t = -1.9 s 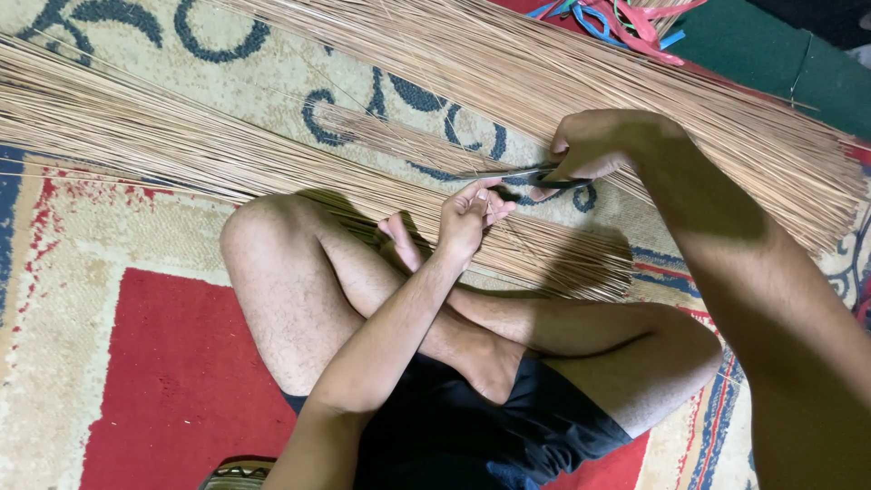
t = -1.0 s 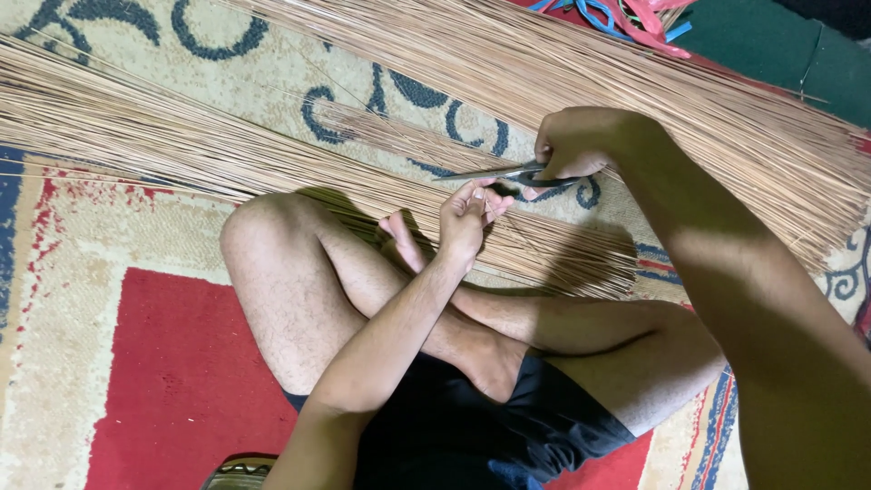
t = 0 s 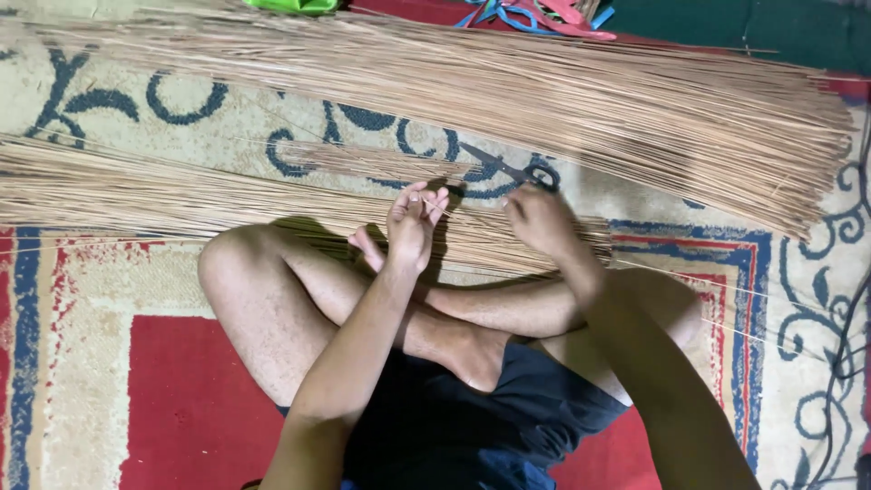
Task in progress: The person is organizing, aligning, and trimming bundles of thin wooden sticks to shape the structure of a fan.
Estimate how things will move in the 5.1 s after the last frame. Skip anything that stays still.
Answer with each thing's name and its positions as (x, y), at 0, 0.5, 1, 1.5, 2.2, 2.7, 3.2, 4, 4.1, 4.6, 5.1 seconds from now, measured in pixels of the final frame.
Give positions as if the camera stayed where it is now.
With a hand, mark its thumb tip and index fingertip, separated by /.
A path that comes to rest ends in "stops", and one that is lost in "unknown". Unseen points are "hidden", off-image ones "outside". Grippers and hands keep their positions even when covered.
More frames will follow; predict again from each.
few thin wooden sticks: (585, 256) (572, 257) (574, 249) (510, 223) (376, 196) (387, 206) hidden hidden hidden hidden hidden
left hand: (412, 193)/(422, 181) (330, 164)/(337, 148) (459, 222)/(465, 217) (373, 204)/(369, 198) (354, 213)/(355, 202) (384, 215)/(381, 209) (374, 214)/(370, 207) (399, 228)/(397, 215) (410, 236)/(410, 224) (412, 245)/(414, 229) (424, 221)/(426, 220)
right hand: (508, 205)/(505, 205) (528, 244)/(524, 251) (497, 237)/(488, 234) (546, 239)/(543, 238) (522, 228)/(519, 222) (514, 231)/(510, 226) (509, 235)/(506, 230) (580, 224)/(576, 221) (598, 237)/(594, 231) (591, 246)/(578, 240) (586, 252)/(579, 240)

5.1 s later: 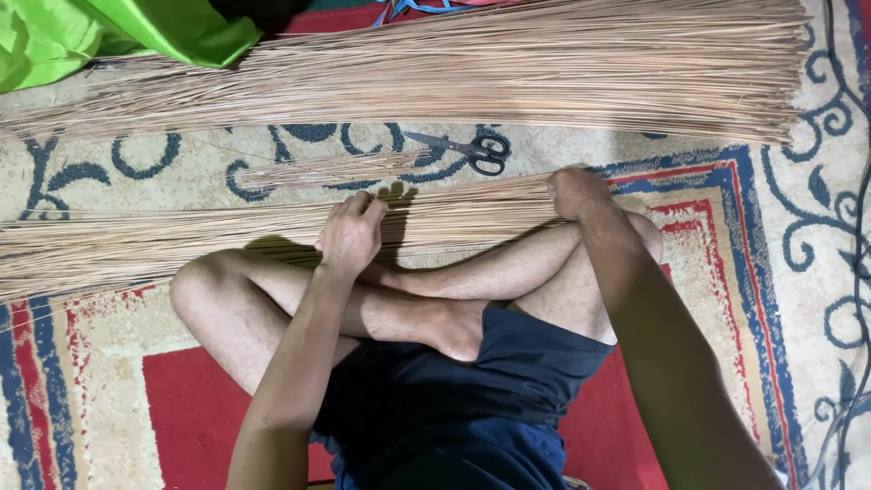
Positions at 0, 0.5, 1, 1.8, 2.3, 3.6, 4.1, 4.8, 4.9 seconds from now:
left hand: (380, 211)/(382, 209) (375, 216)/(374, 213) (369, 223)/(371, 215) (393, 253)/(388, 195) (387, 245)/(391, 203) (266, 198)/(269, 187) (243, 184)/(241, 168) (195, 178)/(186, 163) (198, 176)/(190, 163)
right hand: (559, 200)/(552, 192) (555, 204)/(551, 196) (551, 198)/(547, 181) (523, 201)/(518, 177) (529, 222)/(522, 186) (290, 172)/(294, 154) (301, 164)/(300, 157) (282, 153)/(281, 146) (273, 147)/(271, 142)

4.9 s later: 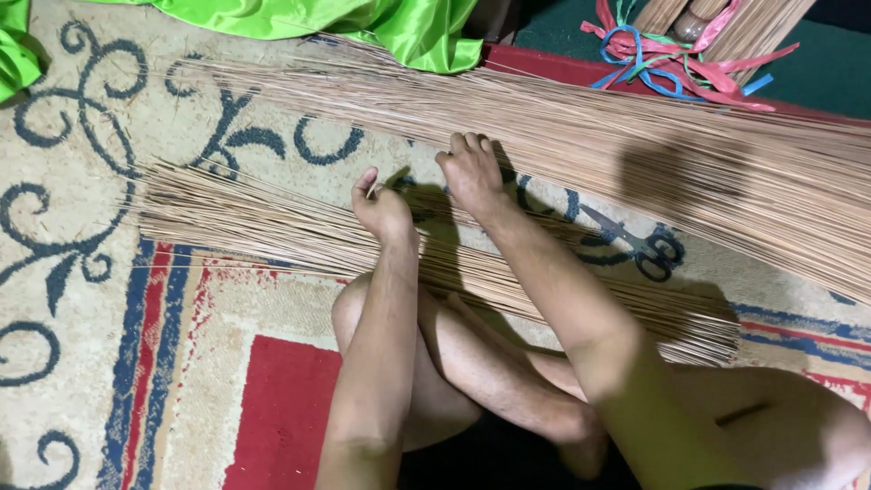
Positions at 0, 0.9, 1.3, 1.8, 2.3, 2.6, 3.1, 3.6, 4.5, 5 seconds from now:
few thin wooden sticks: hidden hidden hidden hidden hidden hidden (586, 189) (607, 256) (505, 258) (484, 255)
left hand: (379, 184)/(377, 169) (379, 171)/(375, 158) (387, 167)/(386, 155) (472, 202)/(472, 197) (480, 205)/(483, 202) (480, 209)/(481, 205) (519, 221)/(527, 211) (523, 248)/(530, 243) (459, 261)/(463, 252) (609, 276)/(610, 275)
right hand: (446, 167)/(445, 162) (463, 164)/(462, 166) (485, 195)/(484, 191) (562, 194)/(568, 188) (583, 174)/(588, 162) (584, 176)/(587, 171) (606, 184)/(607, 180) (670, 281)/(663, 275) (687, 298)/(682, 289) (680, 307)/(671, 299)

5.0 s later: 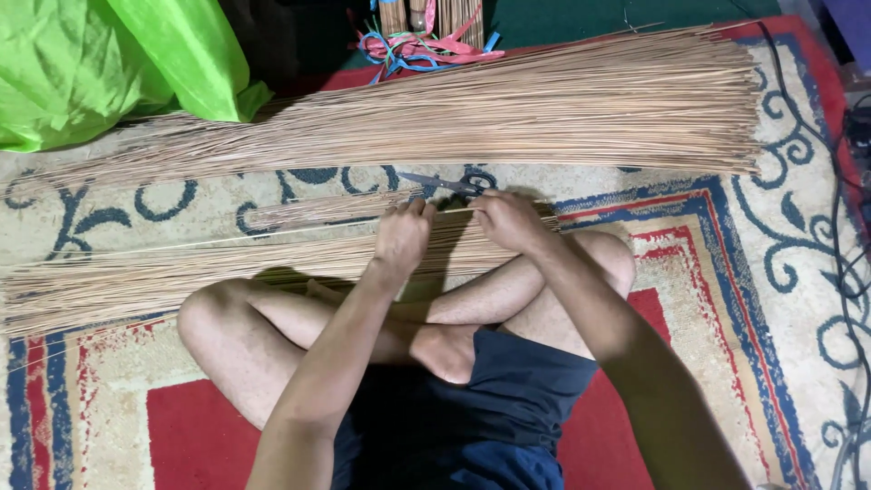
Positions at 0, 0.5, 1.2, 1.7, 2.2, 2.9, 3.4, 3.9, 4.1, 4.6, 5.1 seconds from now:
few thin wooden sticks: (306, 229) (313, 239) (318, 239) (318, 232) (293, 223) (293, 221) (292, 216) (281, 217) (282, 217) (305, 208) (360, 213)
left hand: (424, 216)/(427, 215) (442, 228)/(444, 225) (440, 234)/(445, 229) (435, 216)/(435, 216) (426, 196)/(423, 198) (424, 203)/(426, 205) (430, 196)/(419, 212) (437, 210)/(436, 218) (439, 214)/(440, 220) (361, 215)/(363, 221) (419, 221)/(425, 222)
right hand: (479, 217)/(475, 216) (545, 221)/(540, 215) (543, 221)/(543, 220) (555, 217)/(550, 212) (542, 166)/(555, 147) (548, 175)/(559, 164) (557, 176)/(565, 168) (475, 209)/(472, 197) (469, 222)/(463, 221) (532, 203)/(533, 205) (457, 213)/(456, 214)

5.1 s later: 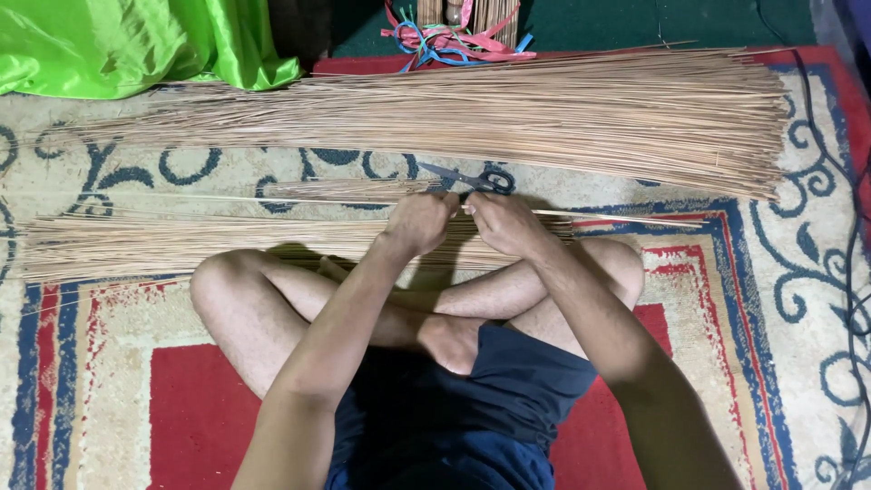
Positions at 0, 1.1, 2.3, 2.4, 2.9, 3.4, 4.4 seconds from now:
black-handled scissors: (472, 180) (472, 180) (472, 180) (472, 180) (472, 180) (483, 181) (417, 157)
few thin wooden sticks: (381, 203) (554, 202) (534, 218) (539, 235) (535, 235) (518, 235) (492, 231)
left hand: (438, 216)/(443, 218) (401, 207)/(406, 208) (352, 192)/(350, 180) (350, 192)/(353, 177) (359, 192)/(362, 176) (362, 192)/(370, 182) (381, 197)/(389, 187)
right hand: (477, 212)/(475, 213) (518, 207)/(510, 205) (409, 204)/(404, 214) (408, 206)/(402, 217) (413, 210)/(408, 222) (503, 194)/(507, 180) (436, 160)/(441, 150)

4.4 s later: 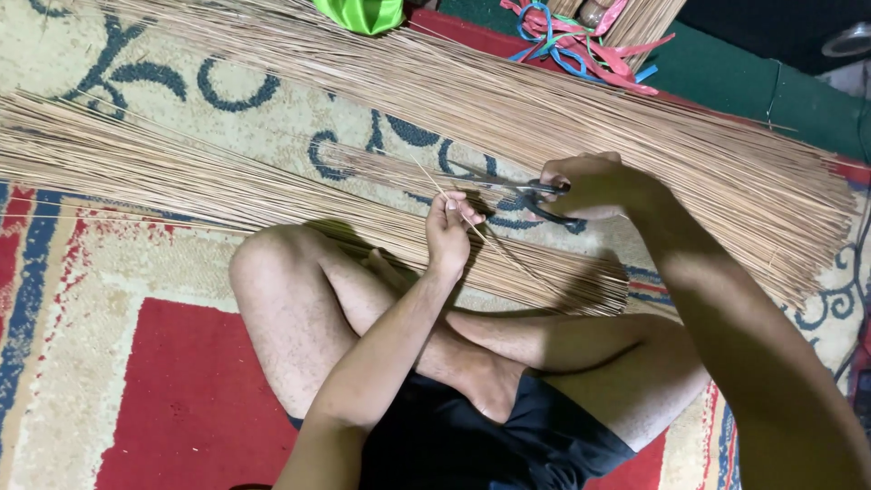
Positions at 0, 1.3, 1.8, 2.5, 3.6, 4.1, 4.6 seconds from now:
black-handled scissors: (520, 189) (481, 182) (480, 184) (475, 187) (531, 194) (537, 204) (537, 204)
few thin wooden sticks: (558, 293) (553, 292) (551, 294) (547, 291) (584, 317) (602, 295) (612, 297)
left hand: (447, 200)/(461, 194) (460, 208)/(473, 200) (459, 209)/(471, 201) (454, 211)/(467, 205) (445, 208)/(458, 204) (376, 153)/(388, 145) (509, 244)/(534, 217)
right hand: (548, 209)/(548, 193) (527, 184)/(535, 191) (523, 189)/(539, 187) (503, 195)/(524, 194) (560, 208)/(561, 195) (565, 272)/(556, 277) (544, 266)/(535, 261)

